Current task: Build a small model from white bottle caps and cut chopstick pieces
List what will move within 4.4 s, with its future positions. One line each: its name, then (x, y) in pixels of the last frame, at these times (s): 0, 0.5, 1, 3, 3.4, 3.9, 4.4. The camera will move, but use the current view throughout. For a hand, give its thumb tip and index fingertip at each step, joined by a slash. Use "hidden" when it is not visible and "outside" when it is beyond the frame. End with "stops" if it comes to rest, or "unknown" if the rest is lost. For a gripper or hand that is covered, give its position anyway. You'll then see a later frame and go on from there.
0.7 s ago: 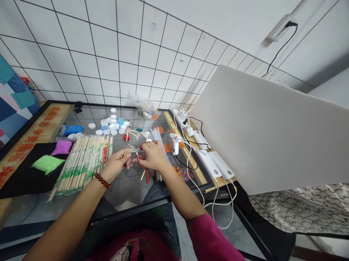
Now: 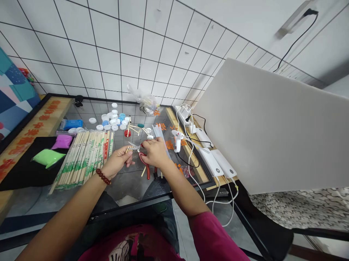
red-handled scissors: (139, 151) (141, 150) (144, 149) (128, 162) (127, 163) (132, 160) (137, 173)
bunch of short chopstick pieces: (129, 149) (130, 149) (124, 147) (113, 142) (117, 143) (111, 141) (121, 146)
red-handled pliers: (151, 170) (151, 170) (151, 170) (151, 170) (151, 170) (151, 170) (146, 149)
left hand: (137, 152)/(135, 154) (137, 151)/(130, 157) (130, 147)/(131, 148) (118, 139)/(120, 138) (124, 141)/(125, 142) (119, 138)/(118, 140) (129, 143)/(128, 145)
right hand: (140, 153)/(143, 148) (144, 151)/(145, 150) (139, 151)/(143, 146) (131, 170)/(130, 168) (129, 167)/(129, 168) (126, 173)/(131, 164) (133, 163)/(140, 157)

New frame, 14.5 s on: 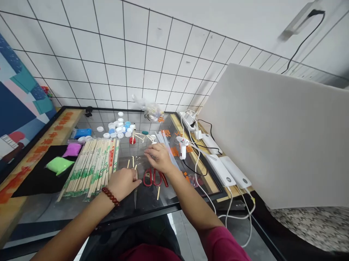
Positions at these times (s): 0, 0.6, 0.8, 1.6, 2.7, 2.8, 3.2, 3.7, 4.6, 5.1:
short chopstick piece: hidden (129, 153) (126, 151) (139, 171) (120, 151) (121, 152) (122, 151) (133, 160) (131, 158) (132, 156)
left hand: (138, 179)/(132, 184) (130, 157)/(128, 159) (129, 153)/(125, 154) (136, 170)/(137, 173) (124, 153)/(121, 152) (124, 153)/(120, 150) (126, 154)/(124, 151) (137, 165)/(134, 162) (129, 158)/(126, 161) (129, 158)/(127, 164)
right hand: (145, 153)/(144, 153) (145, 177)/(142, 168) (151, 178)/(147, 173) (138, 163)/(137, 161) (137, 170)/(133, 169) (135, 168)/(132, 168) (135, 163)/(134, 162) (134, 158)/(137, 155) (135, 162)/(135, 163) (137, 158)/(137, 160)

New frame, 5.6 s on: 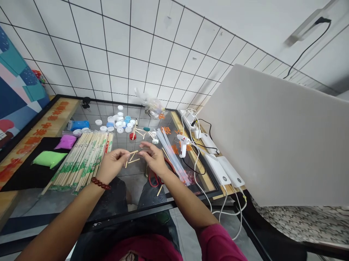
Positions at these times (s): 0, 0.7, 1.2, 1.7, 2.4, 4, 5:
red-handled scissors: (153, 177) (153, 177) (153, 177) (153, 177) (153, 177) (153, 177) (160, 170)
short chopstick piece: (133, 152) (124, 153) (125, 152) (121, 148) stops
white hot glue gun: (183, 144) (183, 144) (183, 144) (183, 144) hidden (202, 138) (195, 139)
bag of clear glue sticks: (172, 155) (172, 155) (172, 155) (172, 155) (172, 155) hidden (180, 139)
red-handled pliers: (166, 162) (166, 162) (166, 162) (166, 162) (166, 162) (166, 162) (174, 164)
left hand: (130, 153)/(129, 155) (123, 155)/(124, 155) (123, 159)/(129, 154) (118, 132)/(118, 133) (140, 135)/(130, 118) unknown
right hand: (140, 152)/(139, 150) (128, 167)/(129, 166) (130, 168)/(130, 167) (180, 155)/(182, 157) unknown

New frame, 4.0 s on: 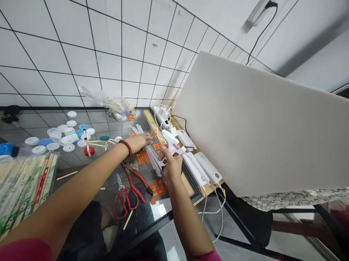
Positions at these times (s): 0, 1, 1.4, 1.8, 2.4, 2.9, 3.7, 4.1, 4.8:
red-handled scissors: (124, 198) (132, 187) (133, 181) (126, 185) (112, 192) stops
white hot glue gun: (171, 142) (164, 146) (164, 145) (162, 145) (147, 149) (134, 144) (112, 166) (107, 170) (111, 167)
white bottle cap: hidden hidden hidden hidden hidden (52, 144) (79, 161) (79, 162) (73, 162)
red-handled pliers: (135, 178) (145, 178) (145, 171) (149, 169) (130, 166) stops
right hand: (163, 146)/(164, 148) (155, 149)/(157, 151) (156, 149)/(157, 149) (154, 149)/(156, 152) (141, 155)/(141, 156) (124, 150)/(124, 152) (107, 175)/(114, 175) (104, 178)/(111, 178) (106, 176)/(113, 176)

